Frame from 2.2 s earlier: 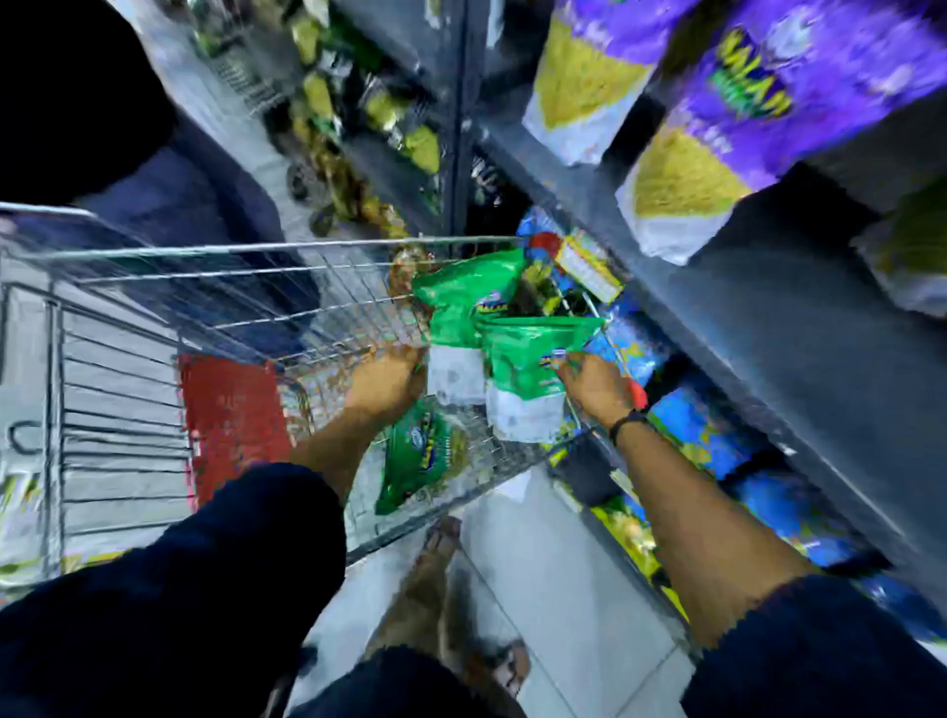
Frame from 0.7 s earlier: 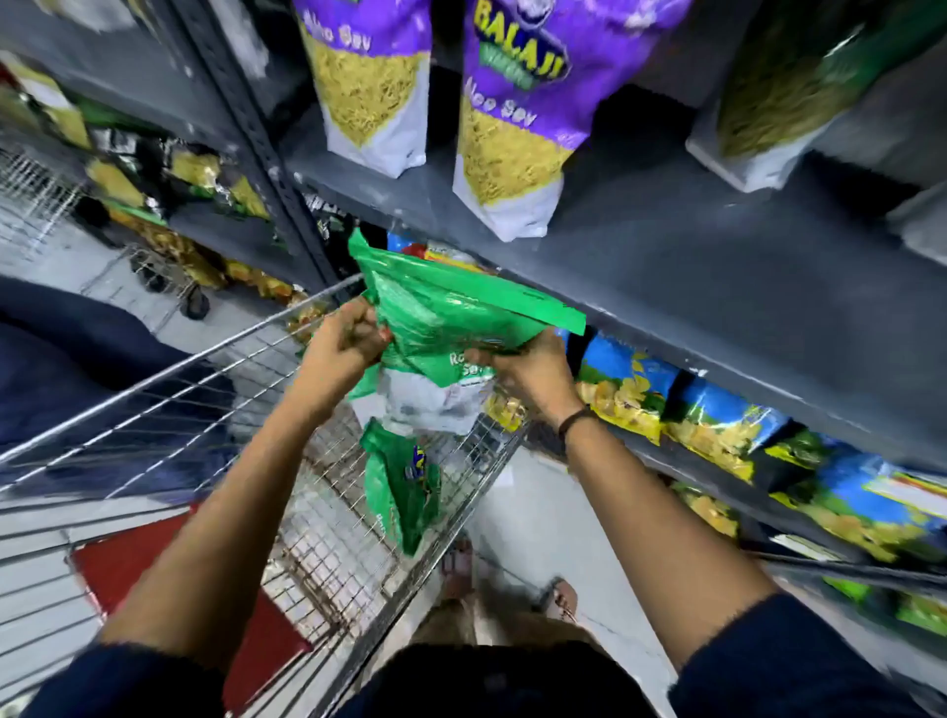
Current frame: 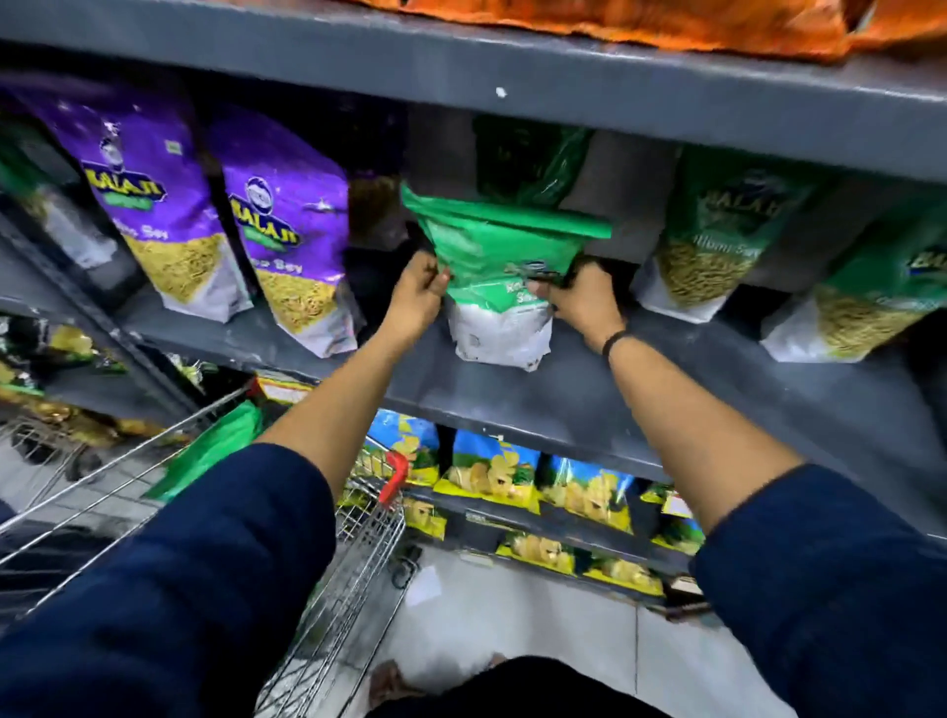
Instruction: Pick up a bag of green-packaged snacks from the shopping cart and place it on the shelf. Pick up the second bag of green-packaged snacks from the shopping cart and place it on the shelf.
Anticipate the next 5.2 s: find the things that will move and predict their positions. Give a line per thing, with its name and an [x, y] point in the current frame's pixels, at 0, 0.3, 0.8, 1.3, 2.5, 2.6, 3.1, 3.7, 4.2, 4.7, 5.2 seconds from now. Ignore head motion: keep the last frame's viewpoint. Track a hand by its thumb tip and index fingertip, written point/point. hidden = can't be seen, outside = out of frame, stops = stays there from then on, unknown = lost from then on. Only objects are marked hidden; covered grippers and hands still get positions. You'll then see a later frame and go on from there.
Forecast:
green Balaji Ratlami Sev bag: [500, 277] [516, 260] [517, 253] [509, 250] stops
green Balaji Ratlami Sev bag: [292, 629] [292, 629] [292, 629] [292, 629] [280, 589] [272, 581] [278, 442] [666, 302] [700, 285] [660, 310] [699, 301]
left hand: [456, 279]/[446, 286] [423, 234]/[478, 260] [471, 249]/[479, 265] [384, 327]/[380, 319] [220, 569]/[219, 561] [194, 562]/[199, 554] [151, 435]/[155, 420] [635, 257]/[601, 260] [634, 220]/[671, 240] [644, 259]/[628, 282] [663, 265]/[682, 290]
right hand: [517, 286]/[543, 271] [526, 321]/[536, 324] [530, 314]/[524, 319] [518, 350]/[527, 352] [241, 641]/[266, 632] [248, 602]/[254, 602] [290, 454]/[283, 479] [779, 265]/[778, 263] [748, 339]/[746, 337] [714, 363]/[715, 355] [727, 351]/[736, 337]

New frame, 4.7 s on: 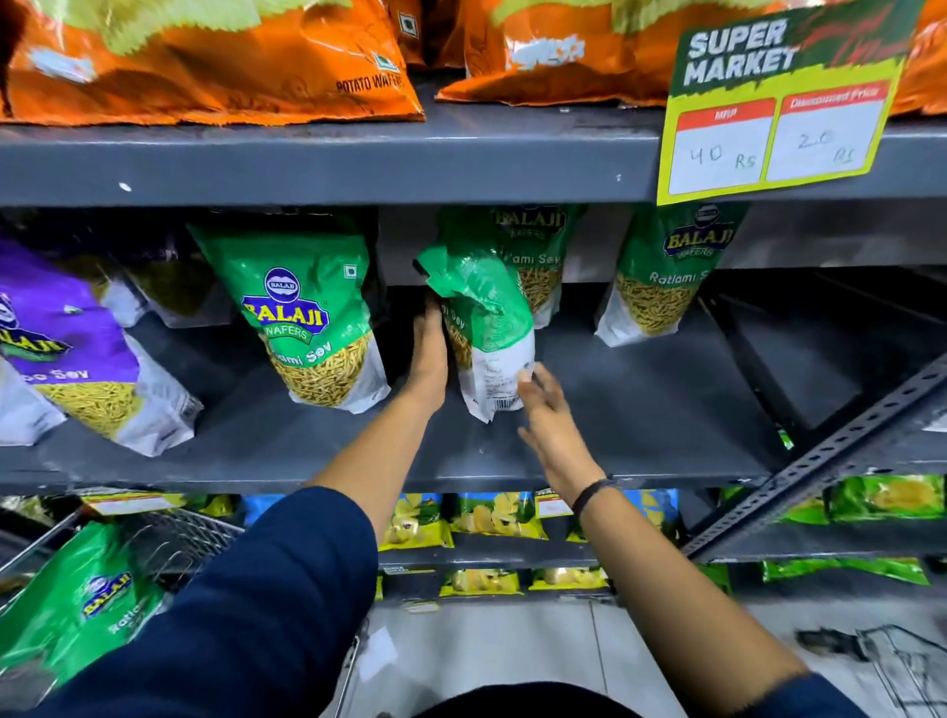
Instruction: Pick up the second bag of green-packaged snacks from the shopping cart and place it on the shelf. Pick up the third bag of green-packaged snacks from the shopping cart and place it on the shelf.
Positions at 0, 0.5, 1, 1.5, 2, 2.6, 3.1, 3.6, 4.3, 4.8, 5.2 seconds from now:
green Balaji Ratlami Sev bag: [485, 329] [513, 315] [520, 302] [513, 311] stops
green Balaji Ratlami Sev bag: [81, 607] [81, 607] [81, 607] [81, 607] [88, 618] [37, 642] [253, 455] [705, 306] [714, 332] [693, 301] [717, 313]
left hand: [439, 290]/[447, 310] [456, 292]/[491, 308] [440, 313]/[455, 324] [93, 501]/[140, 525] [72, 675]/[62, 690] [53, 698]/[12, 702] [230, 555]/[176, 512] [681, 355]/[623, 314] [607, 318]/[622, 334] [662, 325]/[646, 332] [687, 340]/[657, 354]
right hand: [518, 373]/[531, 362] [531, 358]/[545, 341] [560, 356]/[565, 358] [223, 457]/[217, 474] [85, 613]/[110, 591] [22, 663]/[71, 606] [233, 504]/[269, 446] [717, 318]/[740, 293] [756, 384]/[745, 380] [742, 338]/[716, 343] [759, 345]/[733, 339]

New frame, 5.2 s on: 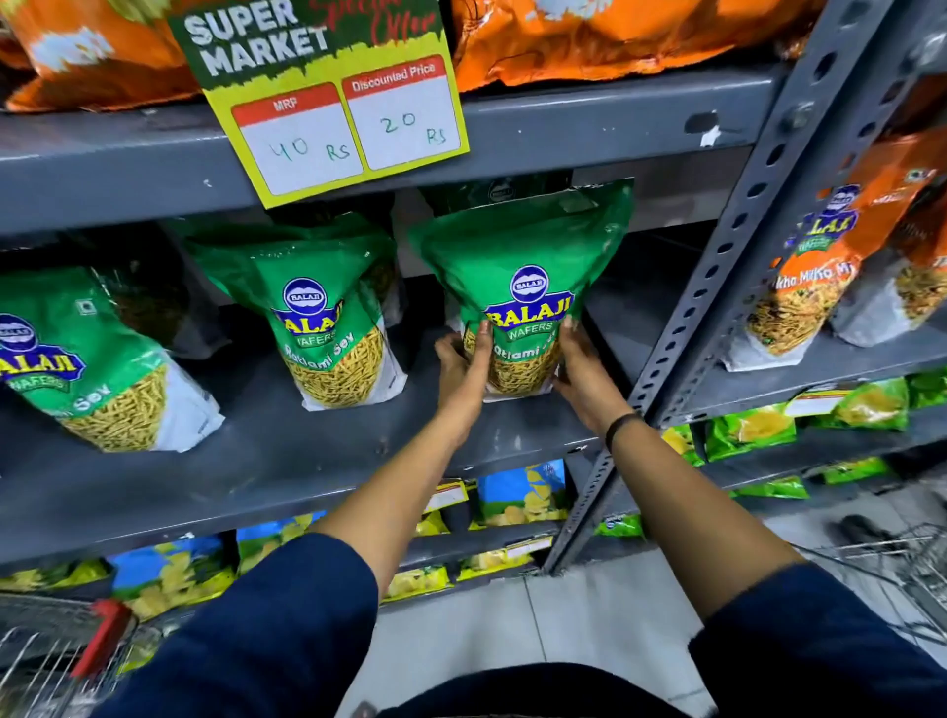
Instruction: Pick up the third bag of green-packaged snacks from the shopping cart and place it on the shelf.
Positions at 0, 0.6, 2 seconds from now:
green Balaji Ratlami Sev bag: [525, 292] [543, 303] [543, 303]
left hand: [489, 324]/[473, 341] [273, 401]/[275, 414] [57, 412]/[72, 409]
right hand: [560, 318]/[542, 315] [422, 421]/[431, 409] [141, 444]/[210, 374]

